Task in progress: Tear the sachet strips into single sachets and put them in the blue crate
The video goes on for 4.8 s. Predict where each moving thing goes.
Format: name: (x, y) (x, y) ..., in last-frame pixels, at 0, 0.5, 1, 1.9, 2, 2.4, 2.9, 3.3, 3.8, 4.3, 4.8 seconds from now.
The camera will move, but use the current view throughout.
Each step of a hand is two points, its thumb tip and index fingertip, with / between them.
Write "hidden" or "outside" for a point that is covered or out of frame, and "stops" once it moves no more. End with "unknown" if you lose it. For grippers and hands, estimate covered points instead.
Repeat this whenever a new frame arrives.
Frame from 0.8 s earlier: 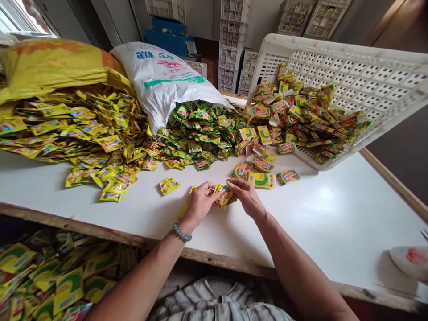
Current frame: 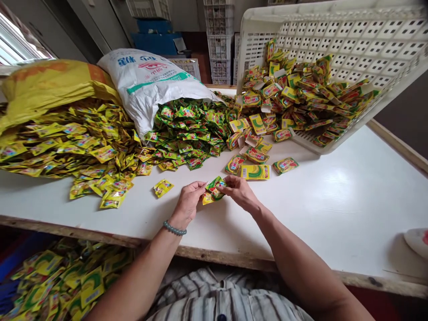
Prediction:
small stack of yellow and green sachets: (213, 190) (209, 191) (220, 182) (219, 184) (218, 183) hidden hidden hidden hidden hidden hidden
small yellow and green carton: hidden hidden (192, 194) (206, 203) (205, 203) (203, 202) (200, 200) (198, 199) (199, 203) stops
left hand: (214, 185)/(209, 187) (213, 186)/(206, 184) (199, 202)/(190, 187) (212, 196)/(214, 192) (213, 196)/(214, 192) (213, 196)/(214, 191) (210, 190)/(206, 179) (207, 190)/(203, 182) (206, 190)/(201, 182) (204, 189)/(204, 185) (203, 188)/(200, 183)
right hand: (214, 188)/(222, 186) (206, 191)/(209, 191) (219, 181)/(223, 182) (216, 185)/(228, 190) (215, 184)/(224, 188) (210, 185)/(211, 199) (208, 185)/(209, 192) (207, 188)/(205, 186) (205, 188)/(208, 193) (211, 192)/(208, 194) (203, 193)/(198, 186)

